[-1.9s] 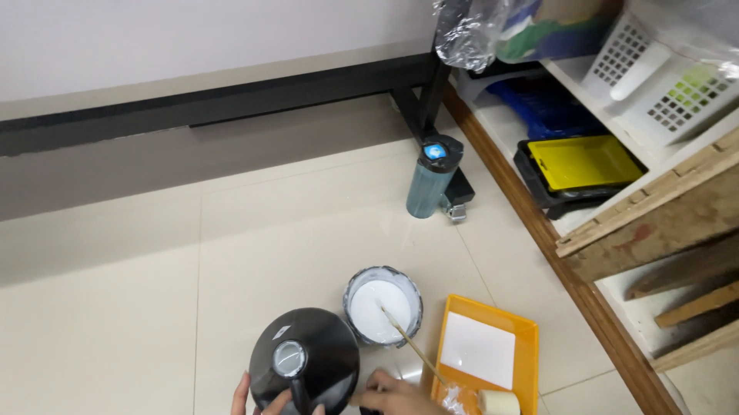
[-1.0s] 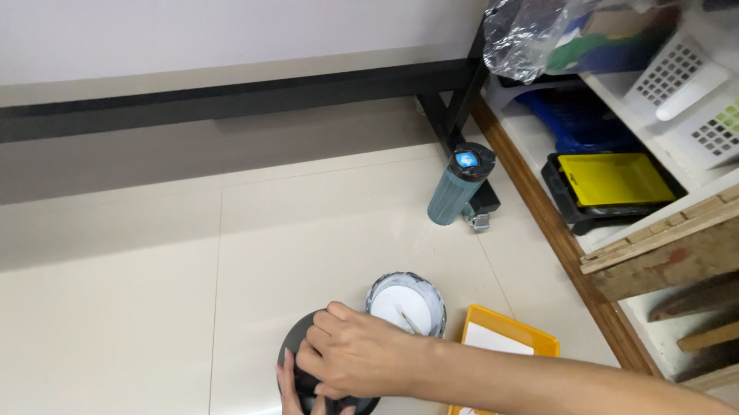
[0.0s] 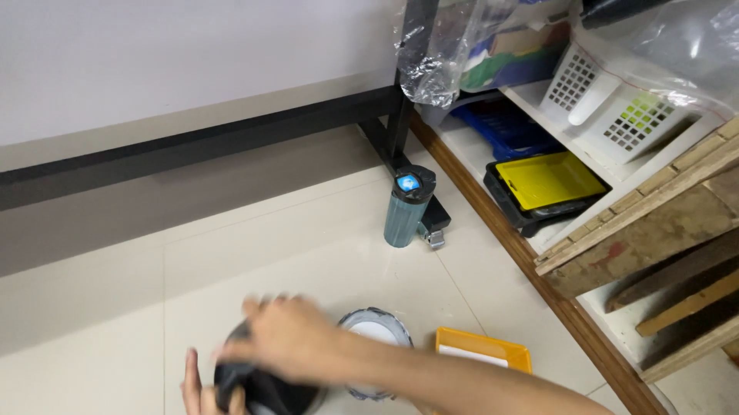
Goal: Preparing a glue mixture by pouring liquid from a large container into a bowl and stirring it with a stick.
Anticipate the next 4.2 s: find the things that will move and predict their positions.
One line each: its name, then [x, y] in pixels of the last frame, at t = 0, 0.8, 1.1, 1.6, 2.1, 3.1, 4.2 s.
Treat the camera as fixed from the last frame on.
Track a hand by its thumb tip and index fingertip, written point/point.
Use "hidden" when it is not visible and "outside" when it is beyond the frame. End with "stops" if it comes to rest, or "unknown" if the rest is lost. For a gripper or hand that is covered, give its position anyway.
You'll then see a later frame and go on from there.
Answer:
large black jug: [263, 383] [363, 179] stops
blue water bottle with black lid: [408, 207] [411, 233] [414, 251] [396, 250] [280, 403] [274, 395] [275, 399]
wooden stirring stick: [379, 374] [379, 374] [379, 374] [379, 374] [384, 381] [393, 395] [395, 349]
left hand: [237, 385]/[232, 401] [347, 169]/[337, 176] [356, 178]/[343, 176] [432, 291]/[392, 223] outside/[257, 382] outside/[281, 360] outside/[286, 360]
right hand: [220, 352]/[261, 329] [409, 226]/[409, 185] [412, 248]/[416, 201] [397, 256]/[402, 194] outside/[269, 360] outside/[393, 394] [413, 358]/[411, 361]

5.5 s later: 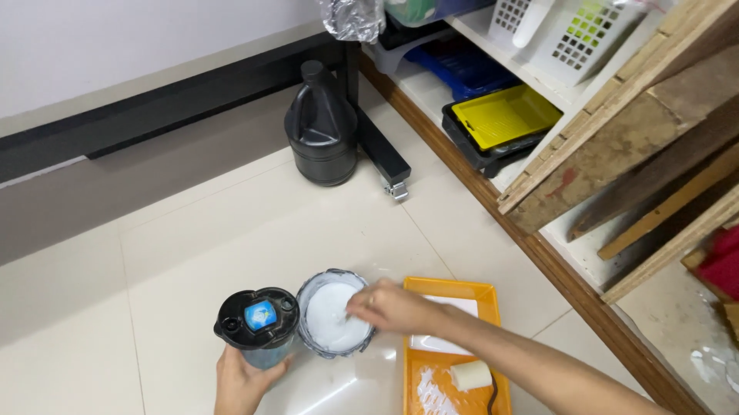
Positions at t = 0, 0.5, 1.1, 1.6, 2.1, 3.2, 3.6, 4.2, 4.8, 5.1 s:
blue water bottle with black lid: [260, 327] [235, 340] stops
round tub of white glue: [335, 312] [335, 312] [320, 315] [329, 332] [332, 334] [338, 338] [341, 339] [355, 341] [355, 345] [360, 346]
wooden stirring stick: [356, 310] [352, 323] [352, 327] [346, 349] hidden [340, 325] [357, 327] [416, 323] [423, 338] [416, 322]
left hand: [289, 362]/[256, 327] [286, 360]/[265, 343] [324, 360]/[289, 338] [319, 370]/[295, 340] [319, 371]/[295, 338] [320, 376]/[294, 341] [324, 375]/[301, 350] [352, 382]/[320, 360] [357, 386]/[326, 364] [359, 387]/[329, 365]
right hand: [352, 311]/[349, 315] [342, 329]/[347, 337] [361, 330]/[350, 332] [342, 357]/[342, 362] [350, 337]/[348, 342] [337, 334]/[336, 337] [358, 332]/[351, 337] [423, 306]/[414, 326] [441, 319]/[430, 332] [420, 313]/[410, 335]

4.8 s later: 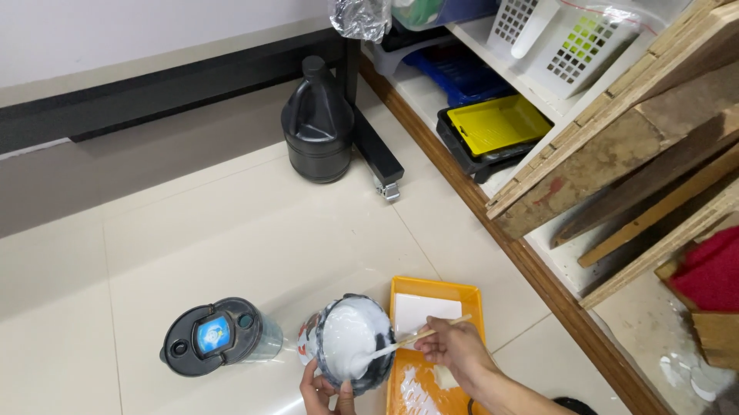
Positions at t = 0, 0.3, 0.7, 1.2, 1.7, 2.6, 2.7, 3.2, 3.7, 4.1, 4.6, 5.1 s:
wooden stirring stick: [416, 338] [410, 322] [412, 316] [414, 323] [416, 323] [386, 326] [378, 360] [375, 328] [387, 347] [388, 334] [397, 341] [389, 360]
left hand: [346, 383]/[315, 361] [348, 384]/[319, 361] [348, 383]/[318, 361] [348, 383]/[318, 361] [345, 381]/[316, 361] [334, 381]/[310, 350] [334, 381]/[309, 348] [330, 378]/[310, 344] [324, 380]/[306, 347] [329, 384]/[311, 349] [330, 382]/[309, 352] [329, 380]/[302, 354]
right hand: [434, 320]/[422, 332] [414, 313]/[403, 334] [436, 305]/[419, 315] [436, 312]/[421, 316] [436, 313]/[420, 317] [378, 330]/[372, 331] [367, 367]/[364, 369] [366, 329]/[363, 335] [387, 355]/[375, 355] [395, 347]/[386, 347] [395, 346]/[402, 353] [391, 369]/[384, 373]

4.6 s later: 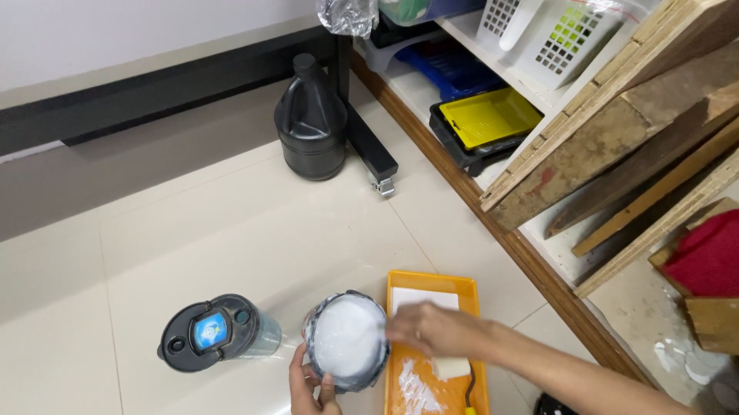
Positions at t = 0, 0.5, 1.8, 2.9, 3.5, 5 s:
blue water bottle with black lid: [219, 332] [219, 332] [219, 332] [221, 329] [250, 368] [256, 364]
wooden stirring stick: [389, 332] [382, 351] [338, 336] [375, 320] [377, 322] [410, 294]
left hand: [326, 377]/[305, 348] [325, 375]/[298, 350] [323, 379]/[296, 357] [272, 341]/[228, 319] [239, 374]/[277, 331] [252, 397]/[279, 326]
right hand: [387, 337]/[395, 344] [384, 360]/[377, 364] [347, 336]/[355, 349] [367, 326]/[370, 328] [371, 322]/[377, 329] [427, 274]/[419, 292]

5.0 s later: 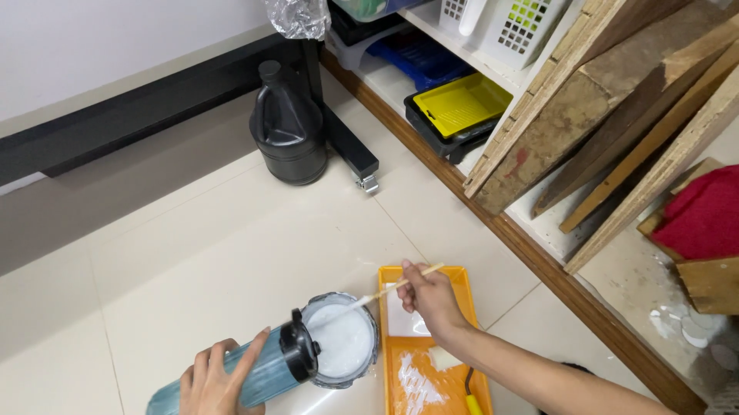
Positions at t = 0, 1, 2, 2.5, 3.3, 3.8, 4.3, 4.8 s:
blue water bottle with black lid: [245, 372] [219, 345] stops
round tub of white glue: [338, 339] [332, 344] [343, 354] [344, 353] [347, 352] [350, 356] stops
wooden stirring stick: [390, 288] [345, 335] [369, 375] [359, 384] [367, 349] [377, 337] [357, 358] [405, 355]
left hand: [245, 406]/[267, 333] [322, 390]/[295, 385] [330, 391]/[300, 365] [332, 392]/[301, 365] [337, 391]/[307, 364] [337, 394]/[309, 365] [333, 395]/[302, 368] [352, 402]/[315, 384]
right hand: [405, 267]/[398, 285] [342, 348]/[361, 347] [370, 388]/[380, 386] [372, 383]/[370, 383] [371, 365]/[377, 364] [365, 354]/[374, 355] [358, 371]/[368, 372] [412, 336]/[407, 347]

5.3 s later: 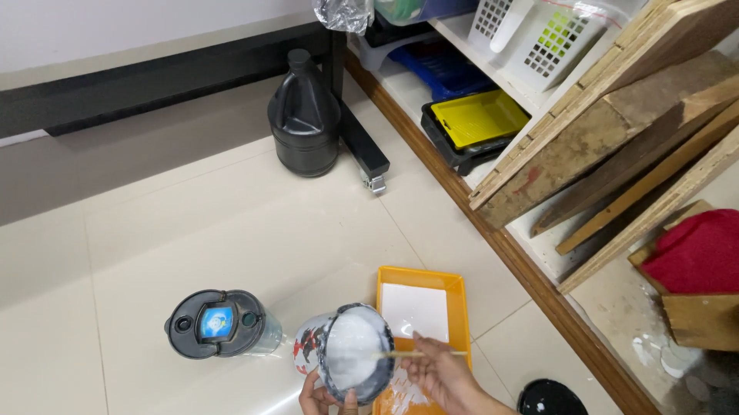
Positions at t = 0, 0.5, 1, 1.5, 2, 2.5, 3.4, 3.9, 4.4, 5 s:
wooden stirring stick: [406, 354] [408, 345] [409, 330] [402, 328] [401, 327] [398, 328] [364, 346] [388, 327] [384, 359] [389, 338]
left hand: [349, 387]/[316, 371] [345, 389]/[310, 370] [341, 388]/[307, 369] [341, 388]/[306, 370] [340, 390]/[303, 374] [347, 390]/[310, 370] [331, 388]/[302, 360] stops
right hand: [418, 336]/[410, 343] [421, 332]/[412, 335] [426, 319]/[417, 330] [396, 315]/[402, 338] [416, 314]/[414, 333] [408, 324]/[407, 335] [364, 356]/[376, 358] [369, 340]/[388, 344] [379, 374]/[396, 373] [387, 352]/[400, 357]

